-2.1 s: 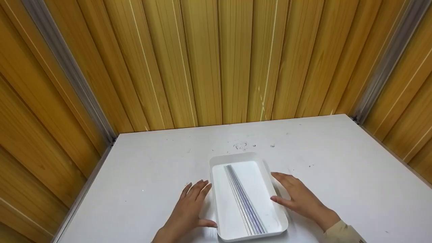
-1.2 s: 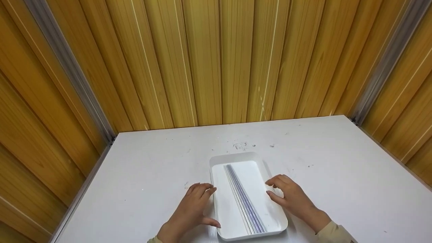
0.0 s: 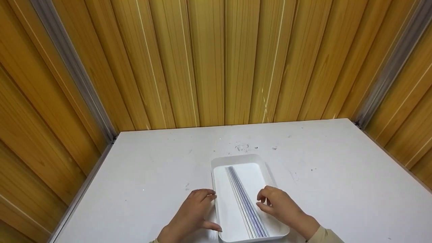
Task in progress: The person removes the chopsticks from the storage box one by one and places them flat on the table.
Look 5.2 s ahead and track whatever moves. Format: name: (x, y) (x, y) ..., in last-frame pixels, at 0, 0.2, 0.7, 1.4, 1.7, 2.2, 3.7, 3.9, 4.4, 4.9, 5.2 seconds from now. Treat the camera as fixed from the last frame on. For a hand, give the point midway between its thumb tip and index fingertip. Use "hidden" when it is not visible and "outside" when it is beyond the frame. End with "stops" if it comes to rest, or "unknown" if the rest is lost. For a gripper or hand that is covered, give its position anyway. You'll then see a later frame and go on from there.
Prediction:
pale green chopstick: (250, 201) (250, 201) (250, 201) (251, 201) (252, 202) (254, 200) (269, 196) (273, 192) (277, 189) (281, 191) (282, 194)
right hand: (261, 205) (261, 207) (258, 211) (258, 210) (258, 210) (260, 209) (276, 198) (280, 197) (283, 197) (287, 199) (287, 202)

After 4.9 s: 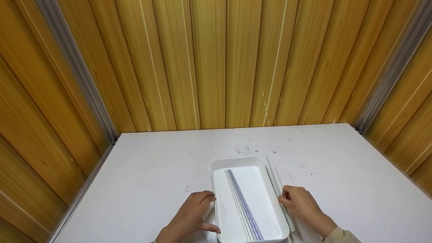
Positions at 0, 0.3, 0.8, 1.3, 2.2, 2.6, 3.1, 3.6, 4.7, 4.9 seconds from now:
pale green chopstick: (280, 194) (282, 197) (281, 201) stops
right hand: (287, 203) (286, 205) (287, 208) (285, 210) (285, 211) (284, 211) (286, 211) (287, 208) (282, 198) (280, 197)

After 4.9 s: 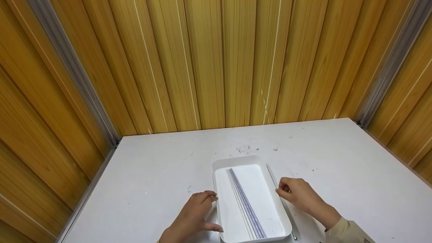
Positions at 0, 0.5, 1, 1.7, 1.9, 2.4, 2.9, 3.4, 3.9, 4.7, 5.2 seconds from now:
right hand: (281, 195) (273, 198) (266, 203) (260, 210) (259, 212) stops

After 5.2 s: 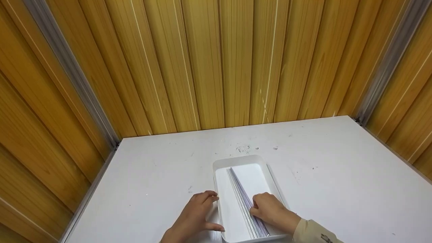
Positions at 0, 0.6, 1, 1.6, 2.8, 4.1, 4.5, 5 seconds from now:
lavender chopstick: (250, 201) (250, 201) (251, 201) (253, 200) (261, 192) (279, 190) (284, 192) (286, 197)
right hand: (259, 214) (259, 213) (259, 213) (261, 213) (270, 202) (289, 201) (292, 203) (294, 207)

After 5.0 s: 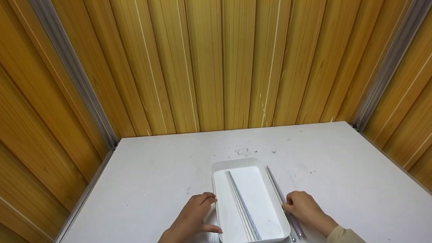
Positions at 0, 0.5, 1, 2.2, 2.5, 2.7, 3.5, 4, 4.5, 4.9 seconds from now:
right hand: (291, 211) (290, 212) (289, 212) (291, 210) (290, 209) (290, 207) (287, 202) (283, 197) (276, 199) (270, 203)

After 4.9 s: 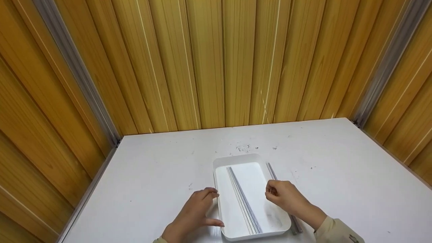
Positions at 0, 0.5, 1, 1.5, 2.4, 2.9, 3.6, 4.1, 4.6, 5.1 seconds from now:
right hand: (271, 197) (265, 201) (261, 205) (257, 211) stops

